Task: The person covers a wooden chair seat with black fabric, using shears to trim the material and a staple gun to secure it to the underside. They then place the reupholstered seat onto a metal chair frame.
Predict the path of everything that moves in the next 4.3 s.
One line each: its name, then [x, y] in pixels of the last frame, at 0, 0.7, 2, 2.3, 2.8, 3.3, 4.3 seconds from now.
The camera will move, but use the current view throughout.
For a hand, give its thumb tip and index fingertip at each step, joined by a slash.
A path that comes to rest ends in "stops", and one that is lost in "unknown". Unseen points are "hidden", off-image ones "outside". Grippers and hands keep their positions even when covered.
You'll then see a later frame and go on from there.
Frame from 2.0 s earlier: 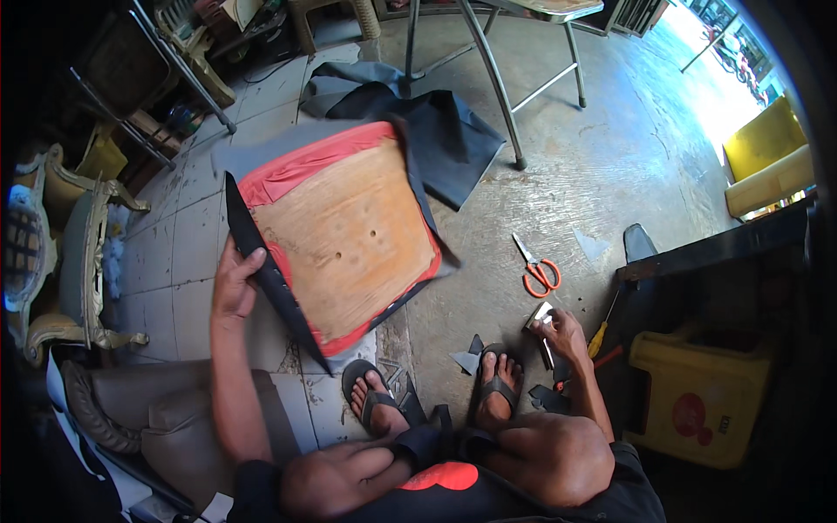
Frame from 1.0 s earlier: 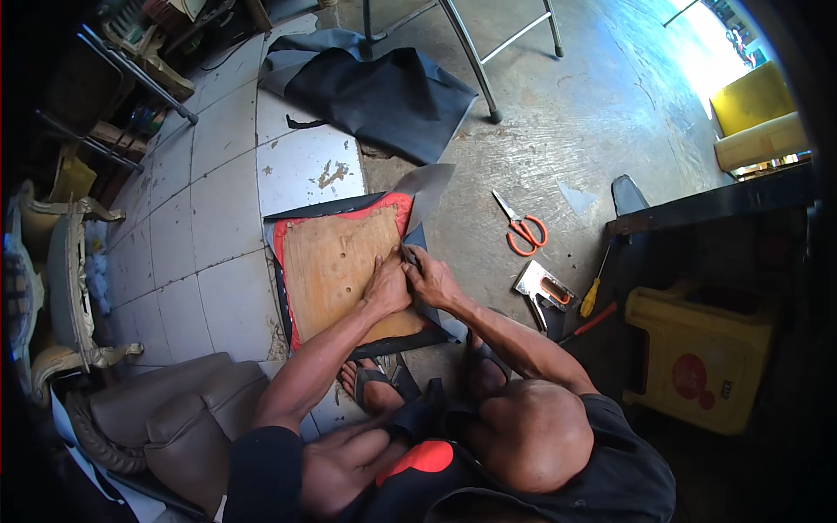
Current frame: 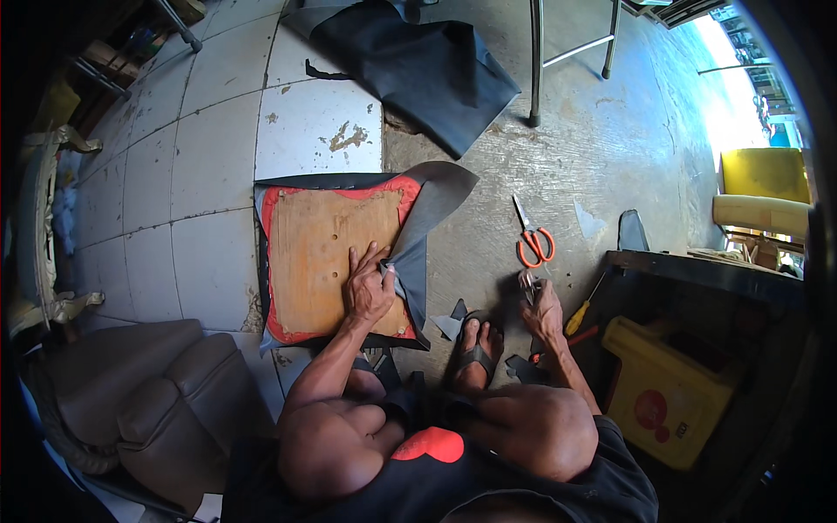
wooden chair seat with black fabric cover: [337, 259] [334, 260] [342, 257] [349, 262] [327, 198] [331, 185] [331, 185]
metal staple gun with orange grip: [531, 290] [444, 253] [496, 268] [502, 281] [484, 296] [484, 280] [547, 291]
left hand: [389, 269]/[385, 264] [392, 268]/[389, 263] [335, 284]/[333, 279] [379, 324]/[380, 299] [376, 293]/[379, 261] [425, 305]/[424, 282] [430, 345]/[432, 331]
right hand: [520, 303]/[533, 284] [447, 266]/[449, 251] [493, 281]/[504, 272] [489, 281]/[496, 295] [497, 275]/[478, 284] [505, 263]/[488, 265] [563, 260]/[549, 253]

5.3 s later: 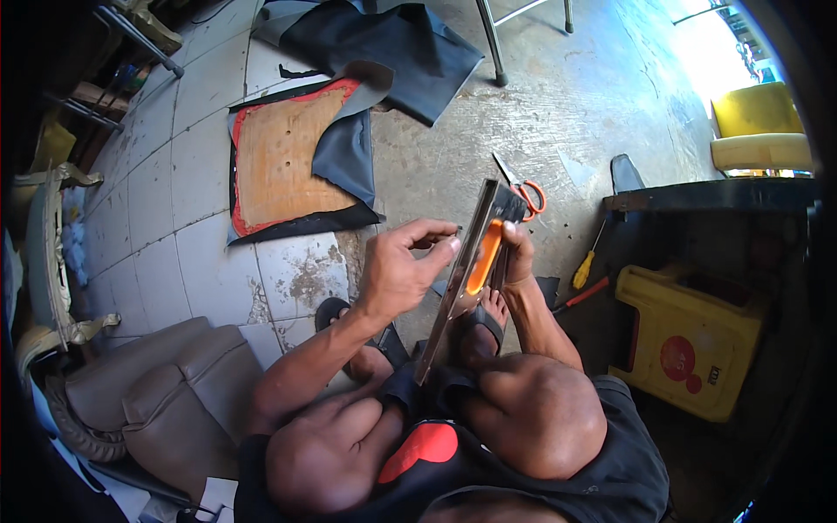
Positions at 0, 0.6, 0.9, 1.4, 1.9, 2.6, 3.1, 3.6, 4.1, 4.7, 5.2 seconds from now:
wooden chair seat with black fabric cover: [294, 158] [294, 158] [294, 158] [294, 158] [294, 158] [301, 165] [335, 175] [330, 183] stops
metal staple gun with orange grip: [485, 248] [491, 223] [498, 221] [485, 228] [462, 228] [478, 232] [444, 250] [440, 245] [428, 244] [429, 241] [441, 239]
left hand: [451, 243]/[451, 229] [420, 242]/[434, 231] [404, 227]/[425, 223] [439, 255]/[443, 225] [347, 194]/[380, 188] [400, 232]/[395, 228] [387, 207]/[379, 209] [404, 228]/[401, 220] [402, 230]/[400, 222] [401, 228]/[401, 219] [409, 229]/[412, 223]
right hand: [510, 223]/[477, 235] [516, 202]/[488, 206] [528, 202]/[502, 201] [522, 206]/[493, 201] [495, 205]/[465, 216] [501, 216]/[481, 225] [446, 268]/[455, 253] [441, 259]/[453, 249] [430, 258]/[444, 248] [428, 253]/[443, 244] [449, 254]/[461, 242]

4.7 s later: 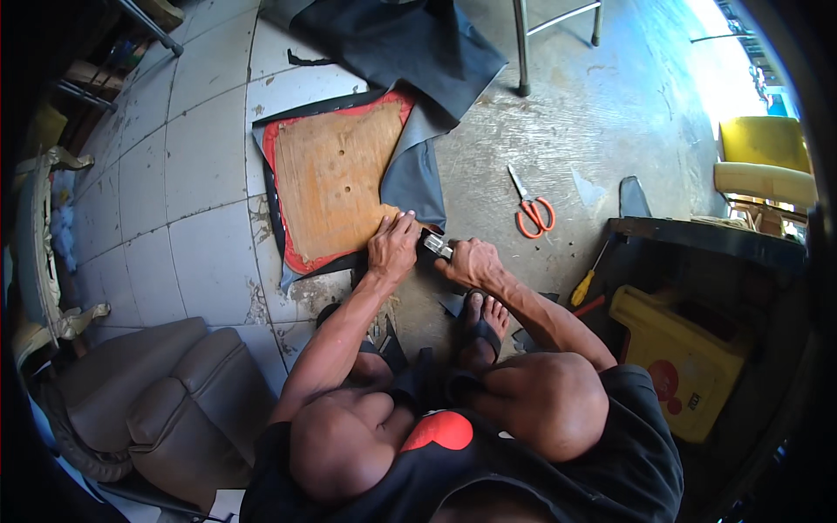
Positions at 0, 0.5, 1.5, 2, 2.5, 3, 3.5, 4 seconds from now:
metal staple gun with orange grip: [442, 250] [455, 249] [454, 238] [461, 231] [457, 221] [460, 207] [456, 190] [455, 186]
left hand: [415, 234]/[416, 225] [423, 235]/[427, 230] [423, 236]/[423, 231] [429, 228]/[428, 225] [426, 229]/[426, 224] [429, 230]/[429, 227] [429, 231]/[428, 227] [425, 254]/[414, 236]
right hand: [441, 263]/[455, 253] [462, 265]/[474, 253] [458, 250]/[466, 238] [474, 240]/[477, 229] [468, 230]/[473, 217] [463, 216]/[472, 201] [461, 199]/[467, 187] [463, 197]/[472, 184]

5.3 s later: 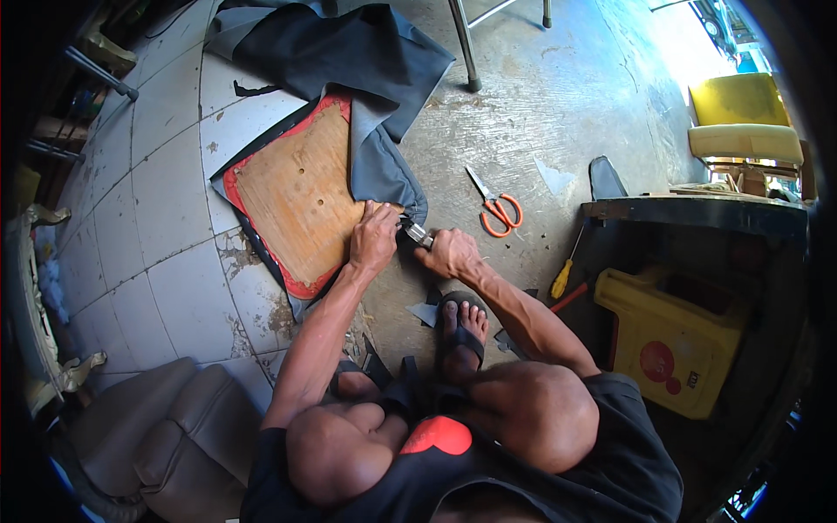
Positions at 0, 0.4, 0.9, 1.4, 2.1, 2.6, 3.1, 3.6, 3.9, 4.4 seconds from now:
metal staple gun with orange grip: [420, 237] [424, 245] [416, 246] [425, 251] [454, 249] [451, 248] [436, 255] [416, 246] [411, 236] [417, 250]
left hand: [396, 226]/[396, 219] [388, 224]/[390, 219] [388, 221]/[391, 219] [399, 226]/[396, 218] [410, 234]/[406, 232] [397, 232]/[387, 234] [400, 235]/[394, 227] stops
right hand: [419, 252]/[432, 244] [421, 260]/[431, 251] [407, 261]/[424, 257] [422, 269]/[432, 261] [445, 263]/[454, 262] [442, 263]/[454, 261] [433, 270]/[445, 263] [415, 261]/[431, 254] [412, 253]/[430, 248] [413, 263]/[431, 258]

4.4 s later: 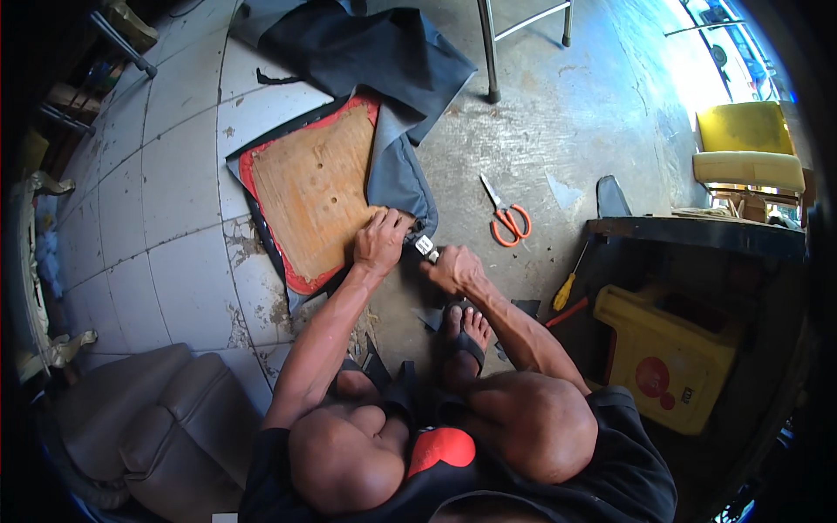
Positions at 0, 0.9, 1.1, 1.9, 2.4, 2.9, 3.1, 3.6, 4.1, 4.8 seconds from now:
wooden chair seat with black fabric cover: [327, 194] [326, 191] [327, 196] [285, 238] [307, 231] stops
metal staple gun with orange grip: [428, 251] [440, 249] [481, 254] [491, 266] [491, 266] [473, 262] [478, 263] [430, 265] [420, 272] [444, 261]
left hand: [402, 226]/[407, 222] [399, 227]/[402, 221] [402, 253]/[402, 245] [381, 291]/[385, 258] [408, 299]/[405, 258] [393, 268]/[387, 255] [389, 267]/[387, 251] [388, 266]/[385, 243] [390, 268]/[388, 246] [401, 252]/[393, 249]
right hand: [422, 264]/[439, 261] [448, 268]/[455, 253] [477, 269]/[490, 252] [405, 244]/[409, 237] [430, 258]/[439, 259] [463, 279]/[480, 260] [471, 282]/[483, 264] [431, 281]/[440, 265] [425, 287]/[436, 274] [461, 276]/[460, 262]

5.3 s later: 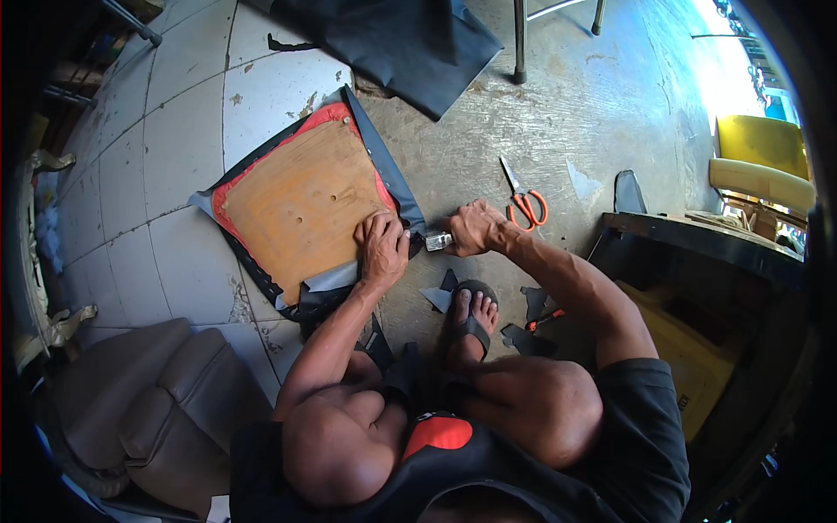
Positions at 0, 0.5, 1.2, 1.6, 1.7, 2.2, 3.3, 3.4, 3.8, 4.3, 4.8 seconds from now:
wooden chair seat with black fabric cover: [311, 207] [309, 204] [317, 203] [313, 204] [310, 204] [306, 193] [309, 192] [309, 194] [301, 195] [292, 179] [383, 259]
metal staple gun with orange grip: [443, 241] [439, 227] [436, 212] [424, 196] [422, 198] [439, 253] [405, 259] [403, 259] [481, 252] [522, 281] hidden
left hand: [408, 232]/[402, 225] [408, 236]/[403, 232] [412, 239]/[407, 236] [412, 242]/[409, 237] [414, 243]/[410, 235] [398, 227]/[402, 217] [376, 223]/[381, 212] [377, 223]/[382, 211] [374, 223]/[375, 207] [175, 305]/[164, 273] [244, 237]/[215, 210]
right hand: [448, 245]/[463, 231] [453, 230]/[457, 216] [439, 216]/[447, 200] [432, 204]/[437, 187] [432, 203]/[438, 188] [434, 268]/[448, 265] [401, 274]/[419, 268] [398, 275]/[416, 269] [478, 265]/[491, 246] [514, 202]/[505, 151] [480, 244]/[480, 235]

